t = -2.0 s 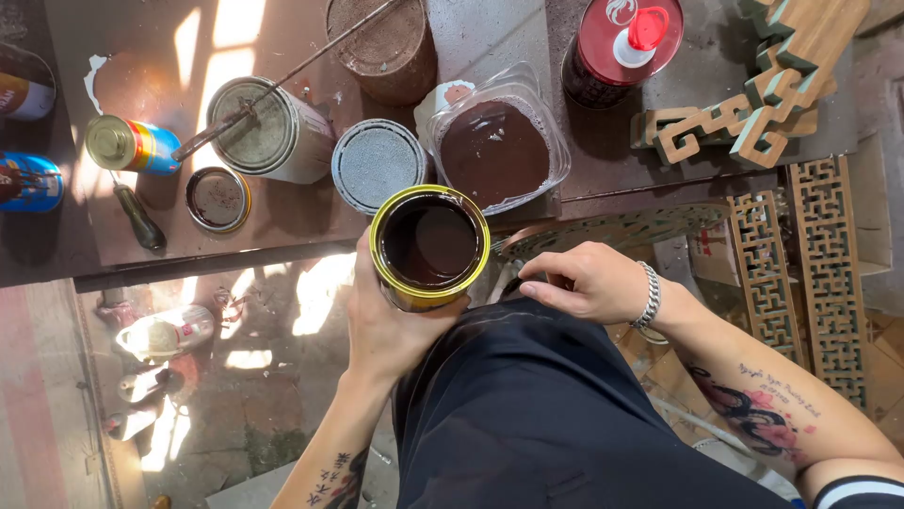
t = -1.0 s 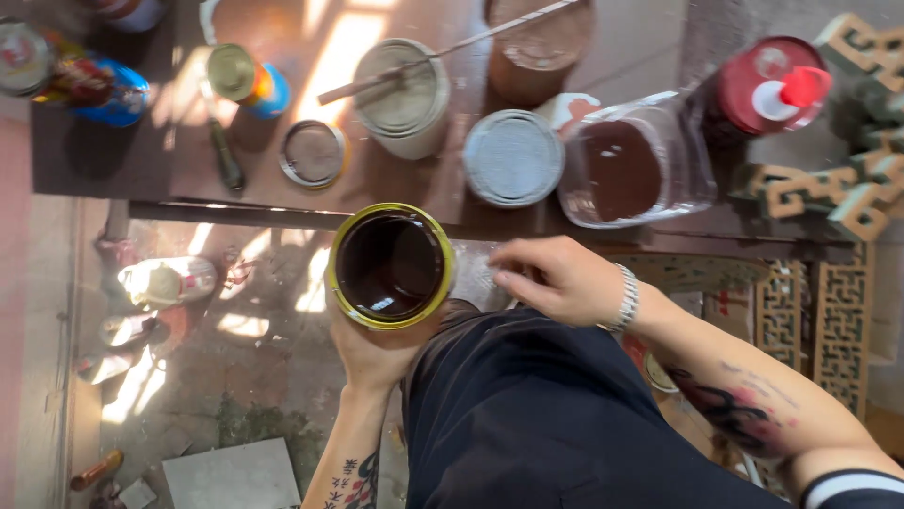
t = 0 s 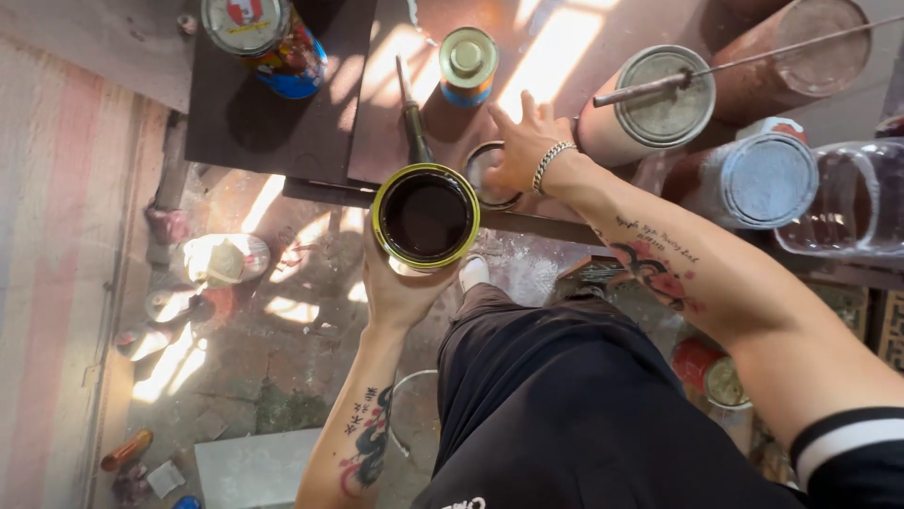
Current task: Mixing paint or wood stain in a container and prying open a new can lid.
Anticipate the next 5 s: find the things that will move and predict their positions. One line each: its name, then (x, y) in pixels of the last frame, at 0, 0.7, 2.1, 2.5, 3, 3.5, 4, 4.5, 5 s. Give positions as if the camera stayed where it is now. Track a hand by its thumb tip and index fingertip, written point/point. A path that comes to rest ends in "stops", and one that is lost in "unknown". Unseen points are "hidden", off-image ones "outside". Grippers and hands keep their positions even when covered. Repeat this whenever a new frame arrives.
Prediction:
yellow INDU paint can: (425, 219) (410, 206) (509, 163) (505, 159) (504, 149) (292, 134) (272, 110) (271, 81) (271, 81)
yellow paint can lid: (492, 174) (506, 168) (518, 145) (515, 142) (511, 130) (289, 131) (248, 106) (252, 60) (252, 60)
long metal stirring rod: (734, 62) (734, 62) (734, 62) (734, 62) (734, 62) (734, 62) (734, 62) (744, 59) outside
left hand: (471, 252)/(378, 195) (457, 240)/(365, 190) (542, 193)/(468, 133) (540, 195)/(467, 134) (546, 184)/(460, 117) (352, 149)/(250, 125) (313, 143)/(223, 119) (345, 212)/(306, 186) (481, 192)/(474, 164)
right hand: (491, 178)/(492, 105) (504, 200)/(508, 199) (495, 202)/(507, 152) (489, 201)/(502, 145) (523, 167)/(530, 92) (578, 228)/(583, 222) (762, 102)/(774, 73) (754, 41)/(737, 65) outside

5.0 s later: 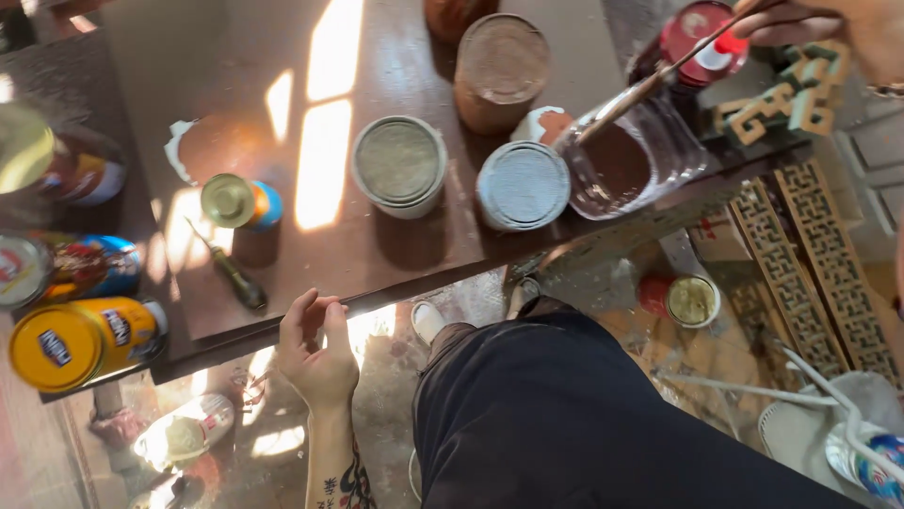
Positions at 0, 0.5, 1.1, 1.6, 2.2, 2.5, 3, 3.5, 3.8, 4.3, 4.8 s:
long metal stirring rod: (675, 65) (774, 68) (767, 102) (765, 93) (787, 81) (760, 97) (775, 91) (775, 93) (751, 100) (753, 111) (784, 82)
left hand: (337, 311)/(315, 295) (376, 305)/(364, 286) (368, 319)/(361, 299) (380, 314)/(374, 295) (393, 305)/(388, 287) stops
right hand: outside (706, 86)/(696, 97) (703, 114)/(699, 131) (681, 99)/(679, 114) (681, 95)/(673, 104) (686, 116)/(684, 135) (692, 115)/(688, 131) (697, 104)/(689, 116) (660, 126)/(660, 148) (684, 118)/(681, 140) (688, 103)/(682, 108)

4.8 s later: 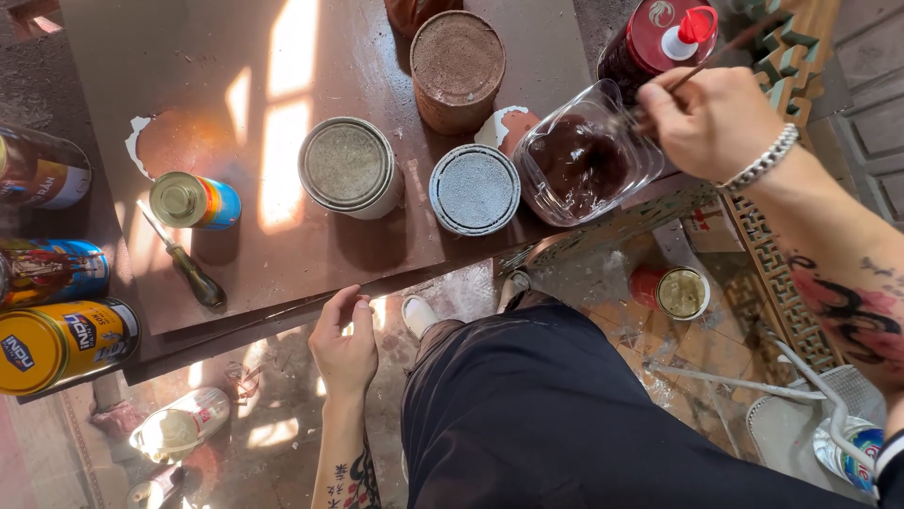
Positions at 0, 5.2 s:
long metal stirring rod: (685, 81) (611, 82)
left hand: (362, 307)/(357, 289) (353, 332)/(359, 325)
right hand: (645, 91)/(642, 96) (621, 75)/(617, 87)

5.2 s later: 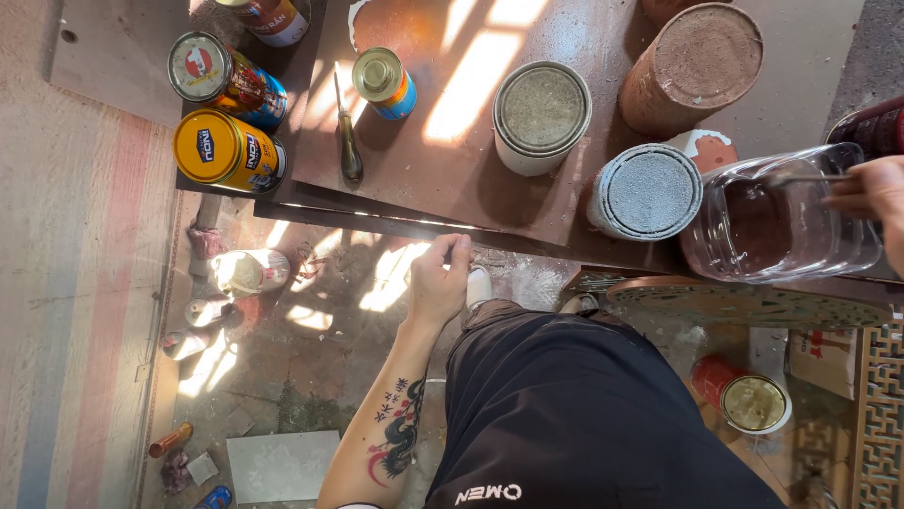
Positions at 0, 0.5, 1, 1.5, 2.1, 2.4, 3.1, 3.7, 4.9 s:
long metal stirring rod: (840, 178) (836, 180) (843, 191) (836, 196) (842, 221) (843, 182) outside outside hidden
left hand: (465, 245)/(469, 245) (466, 244)/(471, 244) (465, 244)/(470, 245) (465, 241)/(470, 243) (463, 240)/(468, 241) (463, 239)/(468, 240) (471, 239)/(475, 240) (474, 235)/(476, 238) (478, 230)/(482, 237)
right hand: (859, 177)/(844, 187) (857, 179)/(842, 184) (863, 176)/(833, 185) (838, 192)/(829, 194) (873, 190)/(857, 198) (860, 176)/(847, 176) outside/(899, 241) outside unknown

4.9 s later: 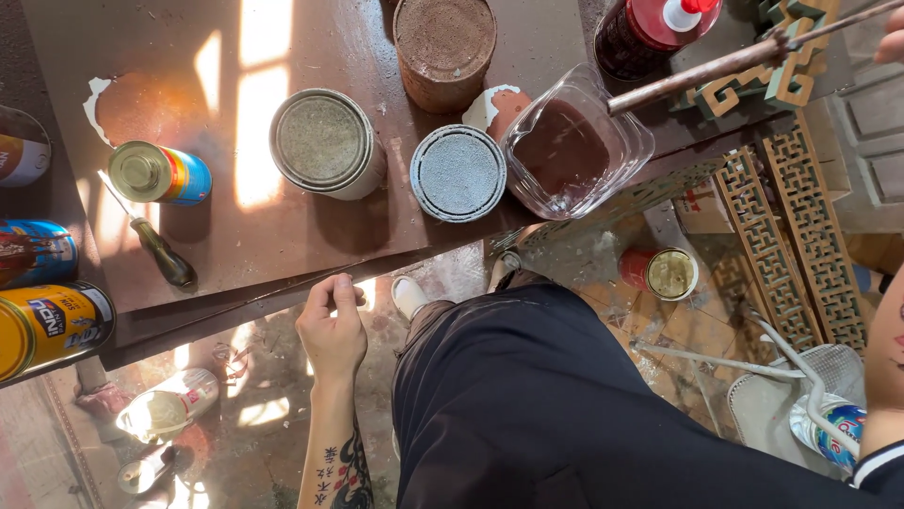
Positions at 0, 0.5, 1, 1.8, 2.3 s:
long metal stirring rod: hidden hidden (787, 45) (671, 93) (671, 92)

